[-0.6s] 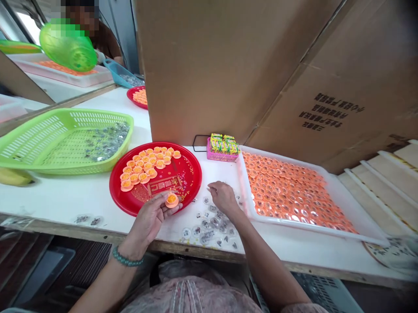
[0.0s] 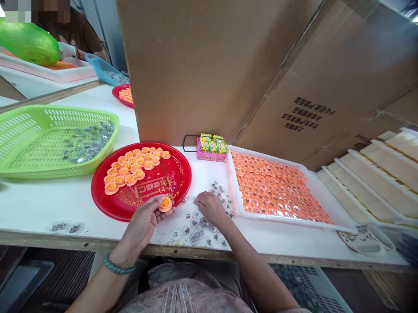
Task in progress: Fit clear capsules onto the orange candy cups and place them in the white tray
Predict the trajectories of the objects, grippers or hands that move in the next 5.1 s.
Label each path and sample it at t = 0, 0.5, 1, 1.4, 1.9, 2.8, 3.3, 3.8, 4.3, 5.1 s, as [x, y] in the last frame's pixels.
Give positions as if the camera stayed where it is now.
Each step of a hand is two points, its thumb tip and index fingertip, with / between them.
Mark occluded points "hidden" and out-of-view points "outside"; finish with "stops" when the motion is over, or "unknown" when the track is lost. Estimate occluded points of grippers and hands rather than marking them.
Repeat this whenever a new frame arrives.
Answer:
orange candy cup: [165, 204] [167, 206] [165, 207] [166, 206] [167, 204] [166, 207] [178, 211] [251, 173] hidden hidden
clear capsule: hidden [193, 202] [177, 202] [169, 204] [169, 204] [167, 207] [180, 210] [251, 172] hidden hidden
left hand: [164, 200]/[165, 198] [168, 200]/[169, 198] [166, 203]/[168, 199] [165, 204]/[167, 197] [171, 206]/[171, 198] [172, 207]/[169, 202] [186, 215]/[173, 193] [179, 215]/[175, 203] [172, 219]/[168, 208] [144, 200]/[144, 194]
right hand: [196, 201]/[196, 205] [196, 198]/[198, 197] [180, 207]/[181, 197] [172, 207]/[176, 202] [169, 215]/[171, 200] [172, 214]/[169, 202] [180, 213]/[177, 207] [250, 171]/[249, 174] unknown

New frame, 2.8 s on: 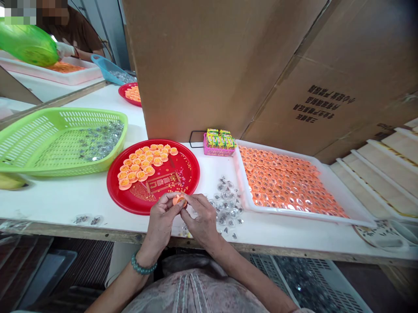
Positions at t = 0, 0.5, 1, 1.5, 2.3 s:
orange candy cup: [178, 201] [190, 204] [261, 167] hidden hidden
clear capsule: [179, 200] [191, 203] [262, 166] hidden hidden
left hand: [185, 201]/[181, 196] [198, 208]/[183, 187] [191, 209]/[186, 197] [184, 212]/[180, 202] [157, 194]/[156, 188]
right hand: [185, 207]/[181, 196] [192, 207]/[188, 201] [260, 165]/[259, 168] unknown

